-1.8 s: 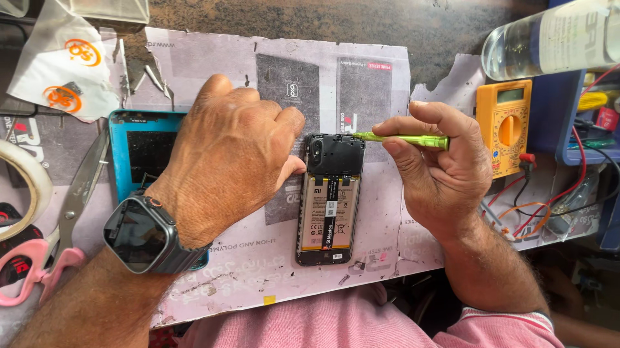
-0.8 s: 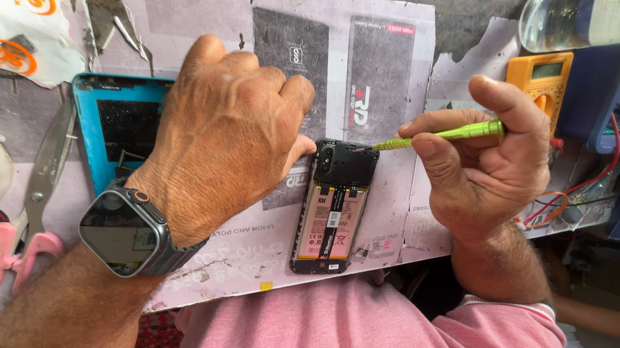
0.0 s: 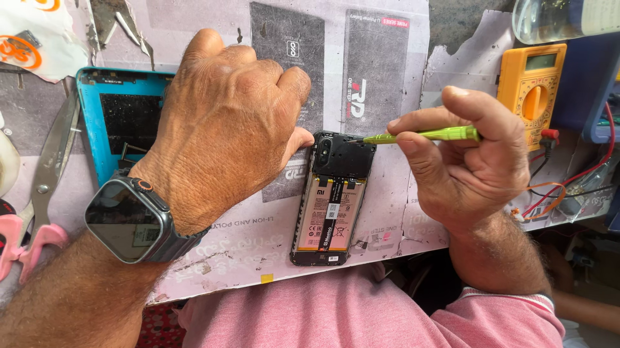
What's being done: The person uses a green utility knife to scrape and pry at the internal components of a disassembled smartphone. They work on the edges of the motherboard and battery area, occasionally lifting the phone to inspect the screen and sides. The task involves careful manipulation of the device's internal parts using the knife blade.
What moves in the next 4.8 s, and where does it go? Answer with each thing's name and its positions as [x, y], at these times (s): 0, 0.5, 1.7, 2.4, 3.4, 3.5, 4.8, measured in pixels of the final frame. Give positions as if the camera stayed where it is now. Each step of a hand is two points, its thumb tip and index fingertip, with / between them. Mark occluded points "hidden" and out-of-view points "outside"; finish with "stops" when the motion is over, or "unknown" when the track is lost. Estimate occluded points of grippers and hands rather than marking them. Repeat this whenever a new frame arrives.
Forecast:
green precision screwdriver: [418, 136] [398, 148] [382, 152] [381, 154] [388, 158] [389, 154] [408, 139]
opened smartphone with exposed battery: [333, 199] [333, 199] [340, 211] [339, 209] [340, 205] [339, 205] [337, 194]
left hand: [310, 142]/[286, 105] [316, 151]/[297, 114] [329, 172]/[320, 129] [325, 166]/[316, 128] [326, 162]/[320, 124] [325, 164]/[320, 124] [329, 161]/[319, 113]
right hand: [407, 137]/[457, 91] [392, 155]/[432, 116] [397, 164]/[406, 149] [387, 167]/[403, 157] [387, 169]/[404, 164] [400, 157]/[414, 144] [410, 138]/[435, 120]

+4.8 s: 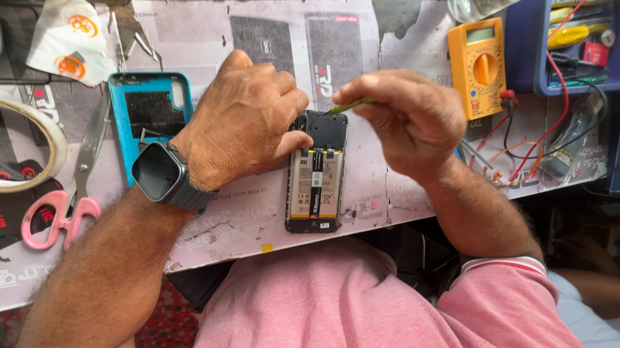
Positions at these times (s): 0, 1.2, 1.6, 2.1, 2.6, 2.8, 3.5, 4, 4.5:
green precision screwdriver: [349, 104] [401, 88] [394, 90] [388, 97] [441, 121] [436, 131] [362, 199] [337, 200] [334, 200]
left hand: [308, 148]/[294, 109] [302, 148]/[299, 104] [308, 149]/[306, 110] [333, 141]/[316, 137] [151, 165]/[152, 160] [161, 148]/[153, 145] [294, 152]/[299, 122] [292, 155]/[303, 120] [294, 155]/[306, 121]
right hand: [353, 105]/[360, 84] [387, 90]/[389, 77] [416, 55]/[410, 52] [425, 48]/[425, 42] [469, 77]/[471, 78] [440, 94]/[446, 82] [349, 235]/[345, 201] [332, 226]/[342, 208] [329, 218]/[329, 202]

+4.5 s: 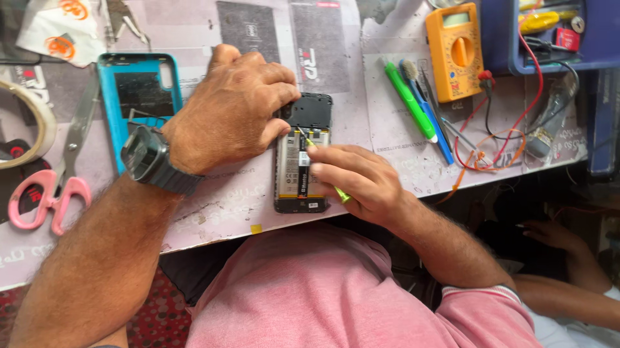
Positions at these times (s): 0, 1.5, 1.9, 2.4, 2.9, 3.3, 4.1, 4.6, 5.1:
green precision screwdriver: [324, 166] [331, 168] [324, 166] [322, 163] [326, 169] [393, 107] [375, 81] [378, 73] [371, 78]
opened smartphone with exposed battery: [303, 153] [301, 153] [300, 153] [300, 157] [301, 154] [302, 155] [296, 160] stops
left hand: [285, 128]/[295, 95] [289, 128]/[295, 95] [290, 136]/[291, 99] [287, 138]/[293, 92] [291, 134]/[298, 87] [291, 135]/[302, 82] [285, 141]/[298, 98] [283, 143]/[300, 100] [288, 143]/[303, 100]
right hand: [319, 186]/[318, 166] [329, 172]/[319, 156] [325, 176]/[314, 158] [324, 180]/[315, 162] [329, 183]/[319, 165] [367, 120]/[390, 90] [363, 99]/[399, 42] [364, 88]/[403, 35] [360, 90]/[398, 53]

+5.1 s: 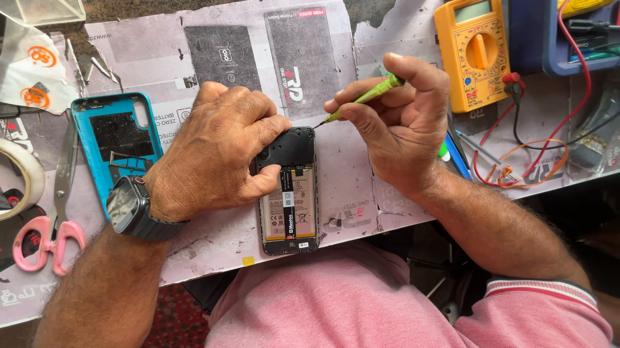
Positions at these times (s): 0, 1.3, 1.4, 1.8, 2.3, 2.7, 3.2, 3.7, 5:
green precision screwdriver: [360, 100] hidden hidden [330, 138] [331, 139] [332, 141] [331, 139] [330, 138] [364, 97]
opened smartphone with exposed battery: [287, 191] [292, 187] [294, 187] [293, 182] [292, 184] [291, 182] [291, 184] [290, 183] [276, 203]
black plastic motherboard cover: [289, 147] [289, 147] [289, 147] [289, 147] [289, 147] [289, 147] [289, 147] [289, 147] [266, 140]
left hand: [274, 173]/[287, 127] [279, 169]/[288, 119] [282, 168]/[292, 122] [281, 159]/[294, 113] [278, 160]/[291, 114] [280, 159]/[291, 112] [280, 162]/[291, 114] [280, 163]/[287, 113] [264, 162]/[261, 109]
right hand: [350, 112]/[389, 71] [315, 139]/[329, 119] [319, 137]/[328, 119] [326, 142]/[329, 121] [323, 140]/[326, 124] [326, 143]/[329, 127] [328, 137]/[332, 124] [327, 137]/[330, 124] [386, 90]/[407, 60]

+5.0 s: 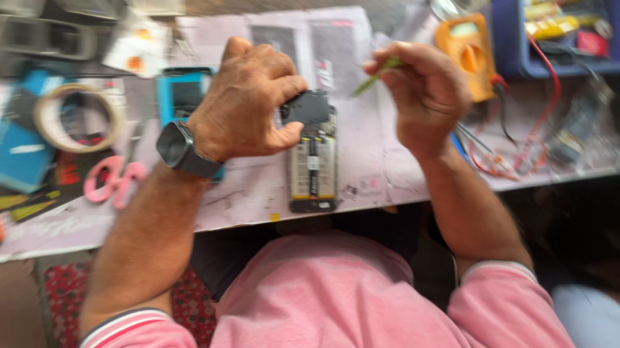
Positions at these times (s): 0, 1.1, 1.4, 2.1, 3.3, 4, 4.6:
green precision screwdriver: [374, 77] [365, 84] [364, 84] [305, 113] [331, 87] [371, 105] [346, 107]
black plastic motherboard cover: [306, 108] [192, 120] [161, 124] [165, 116] [172, 98] [178, 117] [178, 117]
left hand: [302, 128]/[305, 87] [154, 132]/[157, 129] [147, 114]/[142, 135] [142, 105]/[142, 124] [159, 108]/[157, 110] [183, 130]/[180, 126] [298, 225]/[283, 174]
right hand: [388, 74]/[400, 50] [372, 72]/[381, 55] [370, 70]/[378, 51] [297, 127]/[286, 107] [312, 95]/[308, 106] [378, 104]/[368, 96] [343, 120]/[342, 113]

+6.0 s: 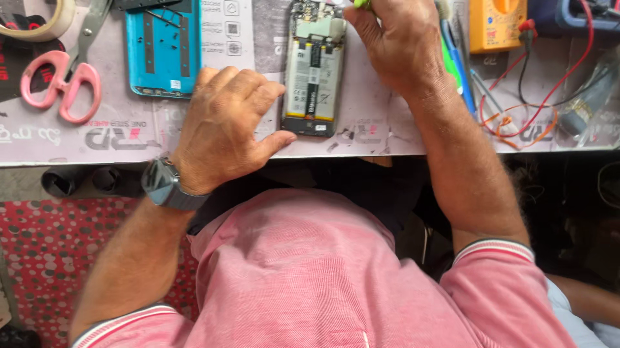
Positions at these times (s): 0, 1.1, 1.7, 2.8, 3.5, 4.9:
green precision screwdriver: [359, 4] outside [374, 4] [413, 2] [376, 16] outside
opened smartphone with exposed battery: [314, 70] [314, 70] [314, 70] [314, 70] [314, 70] [340, 34]
left hand: [293, 140]/[280, 90] [292, 139]/[286, 102] [294, 126]/[296, 102] [289, 129]/[291, 104] [289, 134]/[289, 108] [344, 93]/[324, 11]
right hand: [351, 16]/[360, 10] [361, 3]/outside [356, 10]/outside outside [360, 23]/[363, 2] outside

